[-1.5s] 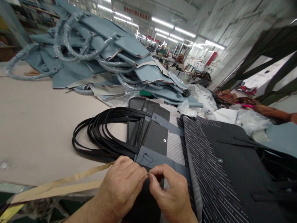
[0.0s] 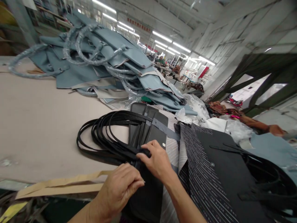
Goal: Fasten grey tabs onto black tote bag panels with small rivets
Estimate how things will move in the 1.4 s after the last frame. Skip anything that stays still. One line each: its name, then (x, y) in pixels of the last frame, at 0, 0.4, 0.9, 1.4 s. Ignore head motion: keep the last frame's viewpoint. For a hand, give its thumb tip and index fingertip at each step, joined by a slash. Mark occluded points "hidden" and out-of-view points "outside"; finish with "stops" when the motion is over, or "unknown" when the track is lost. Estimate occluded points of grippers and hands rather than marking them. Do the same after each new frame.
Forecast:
beige masking tape strip: (65, 184) (79, 191) (78, 193) (77, 196)
black tote panel with handle: (158, 158) (163, 156) (235, 187) (232, 189)
left hand: (142, 181)/(139, 186) (140, 207)/(133, 205) unknown
right hand: (141, 153)/(143, 148) (150, 147)/(151, 147) (296, 180)/(284, 178) (183, 201)/(180, 196)

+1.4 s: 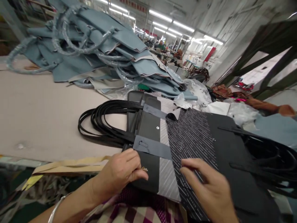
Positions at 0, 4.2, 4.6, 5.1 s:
beige masking tape strip: (77, 165) (152, 175) (147, 168) (146, 161)
left hand: (148, 175)/(137, 173) (156, 174)/(144, 176) (155, 173)/(140, 171) (144, 163)/(147, 164)

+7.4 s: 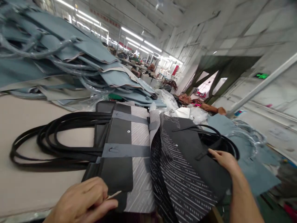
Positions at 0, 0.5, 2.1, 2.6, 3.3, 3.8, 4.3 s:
beige masking tape strip: (114, 195) (105, 193) (89, 192) (103, 192) (120, 191) (105, 188) (103, 177)
black tote panel with handle: (188, 158) (168, 151) (168, 151) hidden hidden hidden hidden
black tote panel with handle: (126, 146) (126, 146) (127, 143) (157, 144) (180, 148) stops
left hand: (117, 196)/(98, 209) (111, 196)/(94, 206) (85, 194)/(99, 178) unknown
right hand: (211, 147)/(217, 152) (115, 188)/(107, 191) (97, 153)/(99, 151) (166, 122)/(167, 123) (184, 158)/(183, 153) (118, 185)/(112, 193) (130, 136)/(132, 140)

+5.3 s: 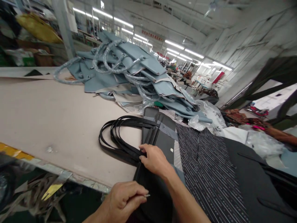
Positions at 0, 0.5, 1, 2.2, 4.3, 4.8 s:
beige masking tape strip: (147, 196) (158, 202) (171, 208) (153, 184) hidden (163, 208)
black tote panel with handle: (167, 161) (232, 185) (244, 196) (213, 173) hidden hidden
black tote panel with handle: hidden (166, 160) (166, 160) (166, 160) (238, 184) (232, 185)
right hand: (143, 157)/(139, 149) (252, 144)/(243, 143) outside (169, 145)/(168, 148) outside (238, 207)/(233, 196)

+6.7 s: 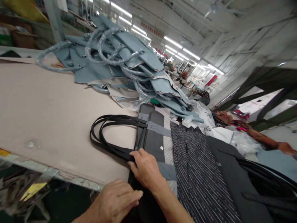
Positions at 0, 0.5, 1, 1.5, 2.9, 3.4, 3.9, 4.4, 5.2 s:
beige masking tape strip: (140, 193) (151, 200) (163, 206) (151, 195) (141, 191) (150, 198) (161, 206) (149, 200) (140, 175)
black tote panel with handle: (160, 158) (206, 165) (211, 177) (211, 177) (211, 177) hidden hidden hidden hidden
black tote panel with handle: hidden (158, 156) (158, 156) (158, 156) (157, 156) (192, 165) (226, 183) (214, 174) (214, 174)
right hand: (131, 162)/(130, 155) (271, 157)/(257, 152) (281, 203)/(284, 196) (159, 200)/(153, 204) (128, 158)/(129, 153) (230, 145)/(225, 146) outside (158, 202)/(152, 204) (154, 134)/(154, 137)

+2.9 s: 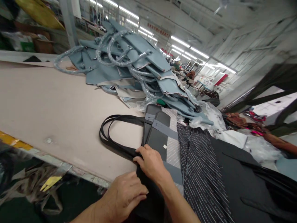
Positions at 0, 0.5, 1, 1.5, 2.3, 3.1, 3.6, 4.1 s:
beige masking tape strip: (147, 192) (157, 200) (168, 209) (156, 201) (146, 175) hidden hidden hidden
black tote panel with handle: (162, 157) (200, 168) (238, 190) (224, 179) (224, 179) (224, 179) hidden hidden
black tote panel with handle: hidden (161, 149) (161, 149) (161, 149) (161, 149) (158, 147) (209, 156) (233, 183)
right hand: (135, 158)/(135, 152) (245, 150)/(238, 151) outside (165, 205)/(159, 206) (160, 135)/(159, 138) (135, 152)/(133, 147) (245, 149)/(236, 144) outside

